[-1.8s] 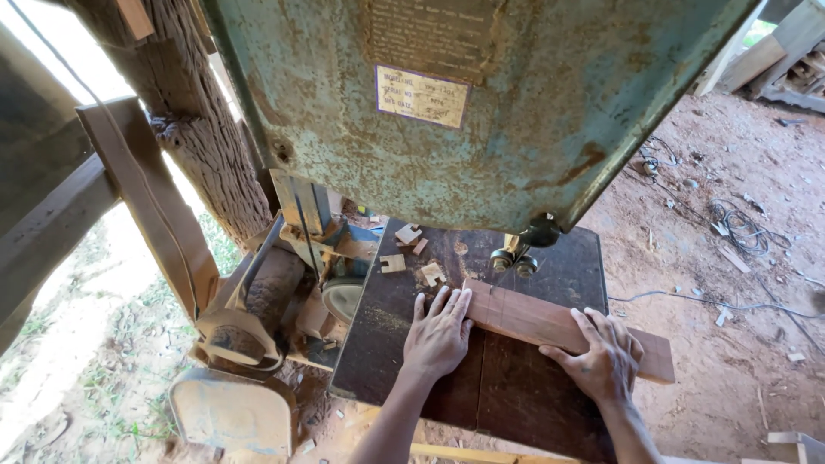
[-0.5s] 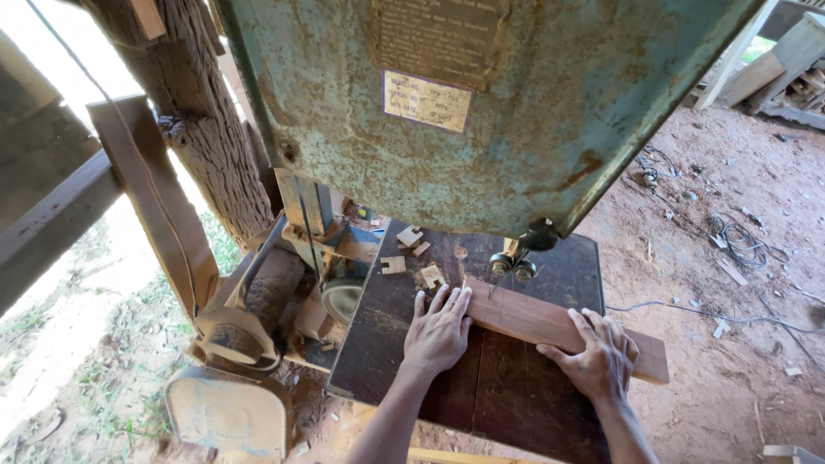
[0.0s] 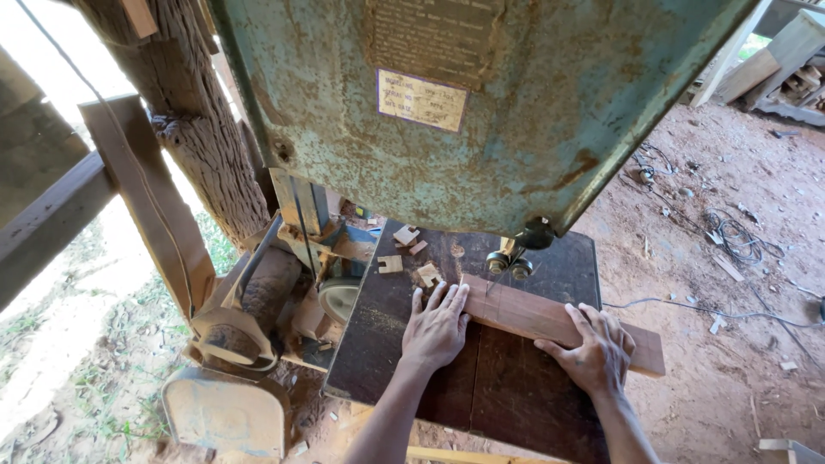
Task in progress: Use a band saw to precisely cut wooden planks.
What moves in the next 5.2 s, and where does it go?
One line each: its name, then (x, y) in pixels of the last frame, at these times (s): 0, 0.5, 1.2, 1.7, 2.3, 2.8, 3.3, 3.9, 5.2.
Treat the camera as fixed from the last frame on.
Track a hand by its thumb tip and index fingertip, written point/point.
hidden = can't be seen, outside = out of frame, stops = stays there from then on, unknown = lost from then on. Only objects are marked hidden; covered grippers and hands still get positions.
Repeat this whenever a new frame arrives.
reddish-brown wooden plank: (561, 324) (561, 323) (561, 317) (563, 315) (562, 315) (562, 312) (562, 312) (562, 311) (558, 380)
left hand: (465, 315)/(461, 284) (466, 313)/(462, 282) (467, 306)/(463, 276) (468, 307)/(464, 277) (468, 304)/(464, 273) (469, 303)/(465, 272) (470, 302)/(465, 271) (469, 296)/(464, 267) outside/(505, 447)
right hand: (536, 347)/(571, 309) (537, 343)/(571, 307) (538, 337)/(573, 301) (538, 336)/(573, 299) (538, 335)/(573, 299) (538, 332)/(574, 297) (539, 330)/(574, 294) (537, 328)/(573, 292) (573, 431)/(573, 366)

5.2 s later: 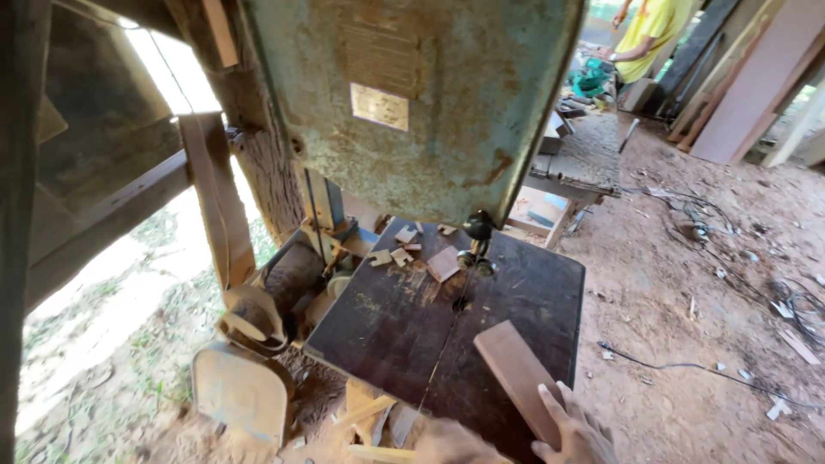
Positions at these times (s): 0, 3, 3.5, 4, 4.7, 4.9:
reddish-brown wooden plank: (531, 393) outside outside stops
brown wooden plank with a dark knot: hidden outside outside outside (522, 416) (513, 403)
right hand: (536, 443)/(546, 380) outside outside outside (502, 432)/(505, 378) (490, 419)/(514, 368)

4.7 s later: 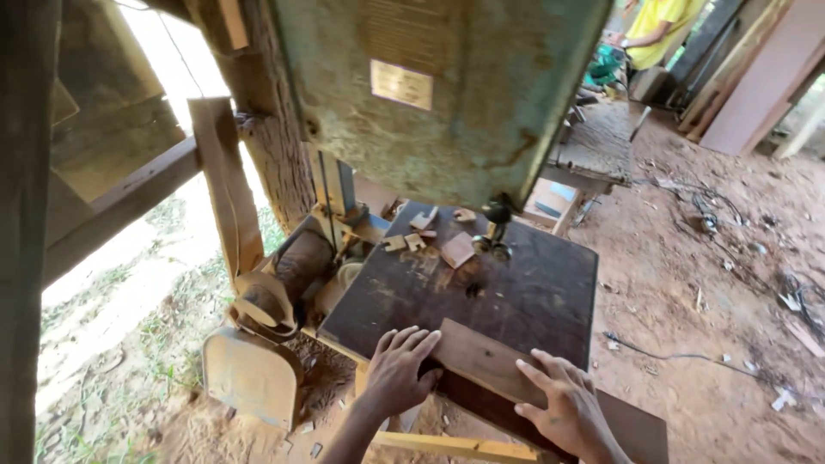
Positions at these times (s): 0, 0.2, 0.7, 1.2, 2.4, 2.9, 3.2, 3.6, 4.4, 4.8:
brown wooden plank with a dark knot: (548, 393) (537, 380) (534, 357) (542, 338) (540, 333) (538, 330) stops
left hand: (438, 362)/(428, 324) (435, 359)/(438, 321) (437, 359)/(448, 318) (446, 329)/(453, 295) (447, 322)/(455, 293) (448, 321)/(457, 291) stops
right hand: (520, 411)/(523, 358) (508, 398)/(532, 348) (501, 388)/(536, 350) (505, 356)/(538, 320) (507, 351)/(540, 317) (509, 349)/(542, 315) stops

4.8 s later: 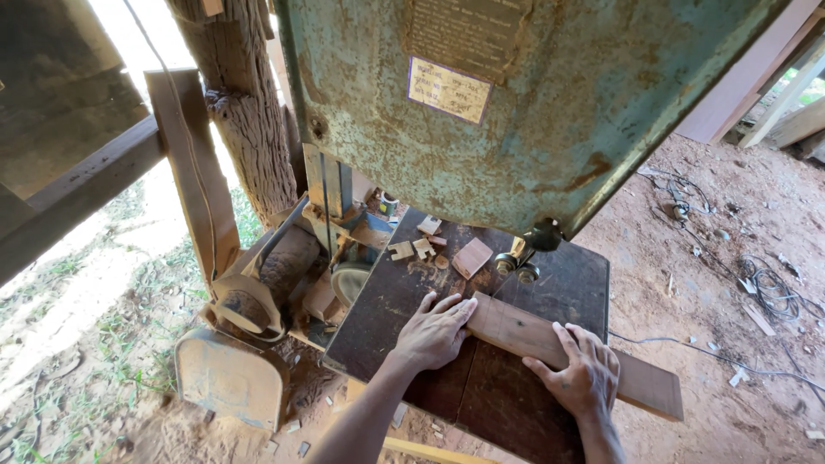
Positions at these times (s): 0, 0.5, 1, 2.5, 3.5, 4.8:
brown wooden plank with a dark knot: (572, 354) (574, 351) (562, 343) (559, 341) (567, 341) (569, 338)
right hand: (527, 361)/(560, 325) (525, 358)/(558, 322) (524, 352)/(559, 318) (516, 351)/(557, 315) (523, 351)/(557, 313) (525, 345)/(560, 308)

